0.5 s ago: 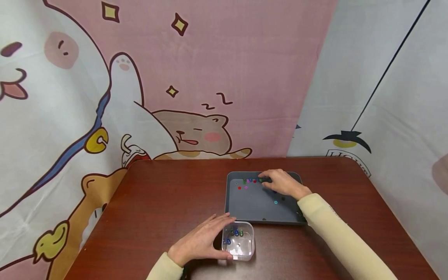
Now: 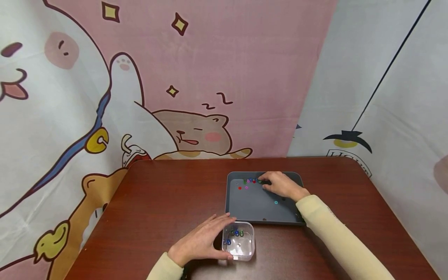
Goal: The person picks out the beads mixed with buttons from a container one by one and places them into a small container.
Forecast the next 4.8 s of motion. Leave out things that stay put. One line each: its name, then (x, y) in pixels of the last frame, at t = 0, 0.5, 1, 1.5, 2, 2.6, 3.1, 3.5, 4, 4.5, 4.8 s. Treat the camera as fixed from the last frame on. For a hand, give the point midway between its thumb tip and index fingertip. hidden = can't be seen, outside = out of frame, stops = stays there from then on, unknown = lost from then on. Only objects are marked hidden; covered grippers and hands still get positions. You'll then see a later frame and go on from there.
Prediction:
green glass bead: (260, 181) (259, 181) (259, 182) (259, 183) (260, 178) (260, 180) (255, 192) (252, 206) (247, 222) (245, 234) (245, 237)
right hand: (266, 184) (264, 185) (264, 185) (264, 186) (265, 179) (265, 183) (260, 196) (256, 209) (251, 225) (249, 237) (249, 240)

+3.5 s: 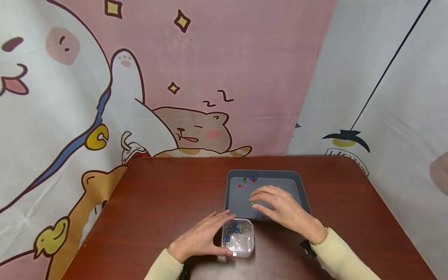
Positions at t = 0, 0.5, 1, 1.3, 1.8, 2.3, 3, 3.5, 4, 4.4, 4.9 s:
green glass bead: (252, 203) (248, 219) (246, 230) (245, 234) (249, 240) stops
right hand: (257, 206) (251, 222) (250, 233) (250, 237) (250, 234) (260, 199) (260, 183) stops

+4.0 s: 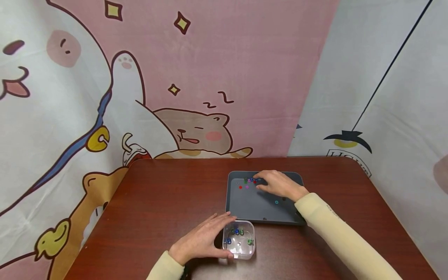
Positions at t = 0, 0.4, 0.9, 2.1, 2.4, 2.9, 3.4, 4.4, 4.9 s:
blue glass bead: (255, 180) (255, 180) (255, 180) hidden hidden (257, 184) (258, 183) (259, 183) (256, 195)
right hand: (260, 183) (260, 183) (260, 184) (262, 186) (262, 187) (262, 188) (264, 185) (265, 187) (261, 198)

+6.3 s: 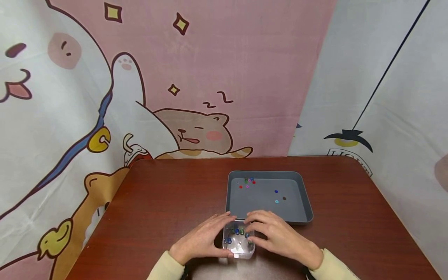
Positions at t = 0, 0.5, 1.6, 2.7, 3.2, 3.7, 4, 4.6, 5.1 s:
right hand: (251, 237) (254, 227) (256, 187) (253, 183) (255, 183) (255, 184) stops

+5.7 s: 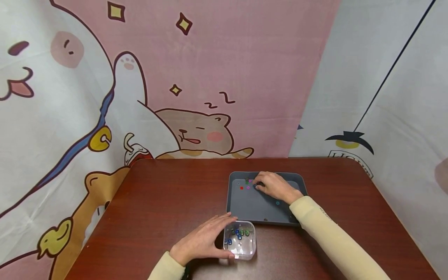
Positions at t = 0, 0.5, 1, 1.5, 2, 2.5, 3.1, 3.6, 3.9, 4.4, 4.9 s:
blue glass bead: (255, 185) (258, 177) (260, 176) (258, 185) (258, 196) (254, 210) (249, 229) (247, 236) stops
right hand: (259, 186) (263, 179) (265, 179) (264, 187) (263, 199) (259, 212) (253, 232) (250, 238) (251, 237) (259, 209) (256, 192)

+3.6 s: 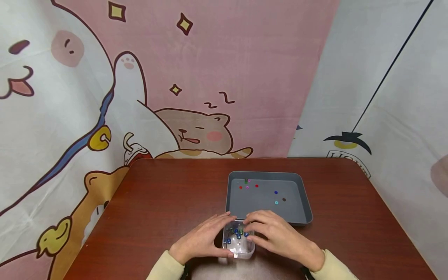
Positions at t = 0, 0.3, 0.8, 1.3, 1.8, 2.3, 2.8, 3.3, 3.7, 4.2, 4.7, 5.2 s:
right hand: (250, 236) (250, 236) (259, 208) (256, 191) (251, 187) (251, 185) (250, 185) (250, 184) (249, 186) stops

